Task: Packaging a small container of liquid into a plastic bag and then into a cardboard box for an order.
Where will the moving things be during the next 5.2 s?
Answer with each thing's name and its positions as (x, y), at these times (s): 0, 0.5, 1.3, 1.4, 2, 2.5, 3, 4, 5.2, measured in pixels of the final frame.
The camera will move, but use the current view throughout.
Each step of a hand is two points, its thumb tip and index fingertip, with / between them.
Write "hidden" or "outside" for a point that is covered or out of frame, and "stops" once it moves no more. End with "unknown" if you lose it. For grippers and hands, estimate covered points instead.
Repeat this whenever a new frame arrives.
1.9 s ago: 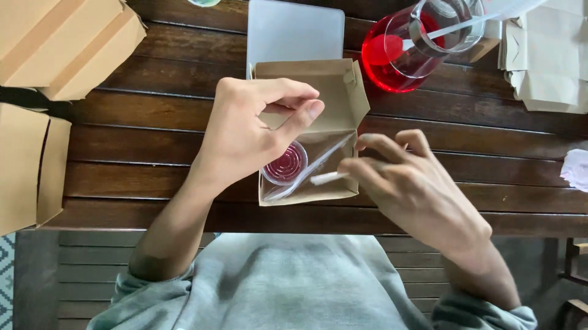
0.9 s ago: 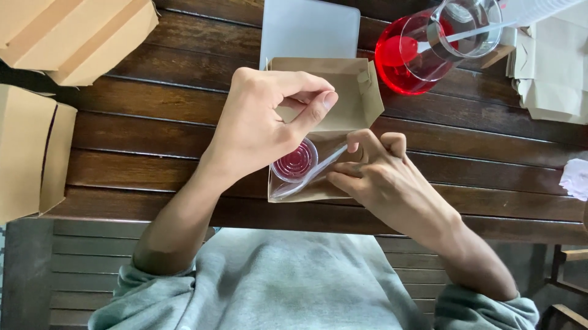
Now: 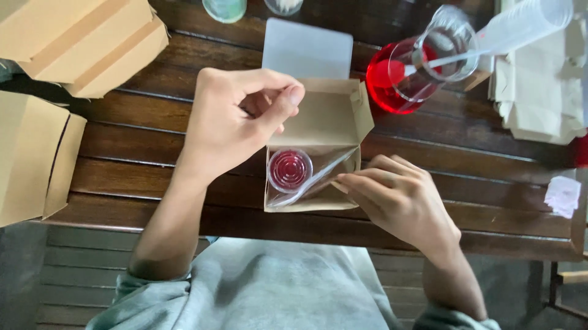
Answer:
brown cardboard box: (315, 147) (315, 147) (313, 150) (314, 149) (322, 154) (325, 159) (324, 157) (323, 156) (308, 175)
left hand: (301, 92)/(305, 103) (247, 132)/(244, 117) (268, 111)/(263, 94) (270, 116)/(267, 95) (276, 162)/(269, 109) (277, 168)/(269, 117) (279, 170)/(268, 119) (274, 166)/(267, 135) (250, 191)/(255, 165)
right hand: (342, 193)/(334, 185) (392, 122)/(380, 127) (363, 102)/(365, 90) (363, 104)/(366, 89) (372, 157)/(379, 111) (377, 148)/(385, 111) (375, 146)/(385, 144) (378, 140)/(388, 130) (337, 216)/(365, 189)

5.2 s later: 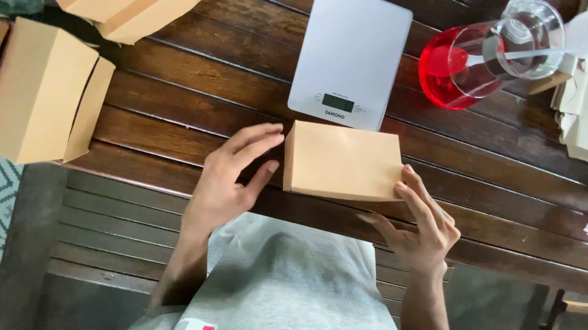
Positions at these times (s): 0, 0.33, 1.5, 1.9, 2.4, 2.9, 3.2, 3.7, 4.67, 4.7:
left hand: (277, 168)/(287, 141) (284, 196)/(279, 177) (292, 187)/(291, 180) (293, 186)/(291, 177) (295, 183)/(295, 174) (298, 184)/(295, 178) stops
right hand: (363, 209)/(400, 186) (346, 210)/(375, 177) (326, 192)/(340, 165) (326, 189)/(336, 165) (325, 190)/(338, 166) (327, 190)/(341, 166) (327, 191)/(342, 166) (330, 191)/(342, 166) (337, 190)/(349, 163) (335, 191)/(349, 163)

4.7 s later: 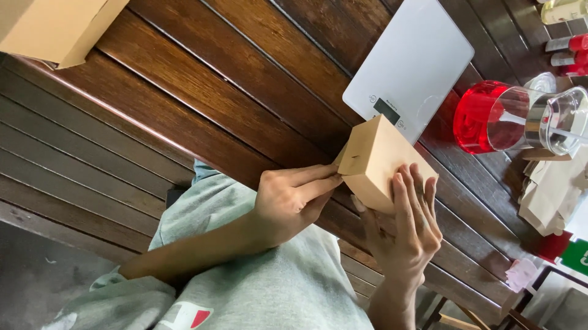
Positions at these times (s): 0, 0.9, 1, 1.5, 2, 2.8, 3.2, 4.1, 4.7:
brown cardboard box: (384, 163) (383, 162) (383, 165) (387, 168) (387, 168) (396, 173) stops
left hand: (338, 186)/(344, 179) (336, 176)/(344, 176) (335, 176)/(339, 175) (347, 189)/(339, 172) (389, 210)/(396, 174) (408, 184)/(408, 152) (391, 182)/(406, 152) (380, 181)/(393, 143) (374, 188)/(385, 144)
right hand: (367, 200)/(399, 179) (368, 202)/(391, 180) (366, 201)/(390, 179) (448, 245)/(467, 205) (399, 232)/(433, 221) (403, 219)/(440, 208) (408, 215)/(425, 208) (389, 214)/(418, 201) (396, 212)/(429, 196)

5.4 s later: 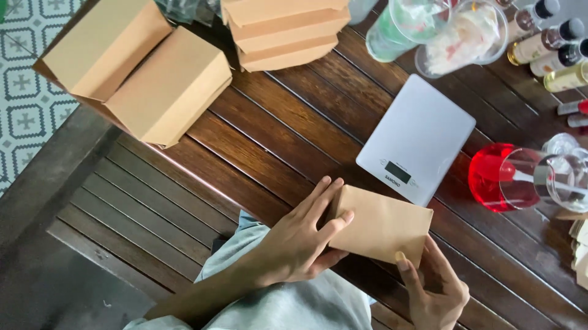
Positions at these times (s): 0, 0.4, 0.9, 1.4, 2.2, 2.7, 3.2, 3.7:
brown cardboard box: (379, 225) (352, 225) (309, 203) (297, 148) (301, 98) (300, 90) (298, 88) (301, 86)
left hand: (347, 254)/(349, 216) (305, 255)/(316, 216) (262, 231)/(273, 199) (257, 184)/(258, 146) (267, 132)/(261, 91) (266, 127)/(260, 88) (265, 125)/(260, 88) (267, 145)/(249, 118)
right hand: (402, 259)/(429, 238) (376, 258)/(402, 228) (339, 233)/(361, 190) (329, 179)/(339, 141) (337, 122)/(344, 95) (336, 114)/(343, 85) (338, 109)/(342, 81) (353, 142)/(355, 132)

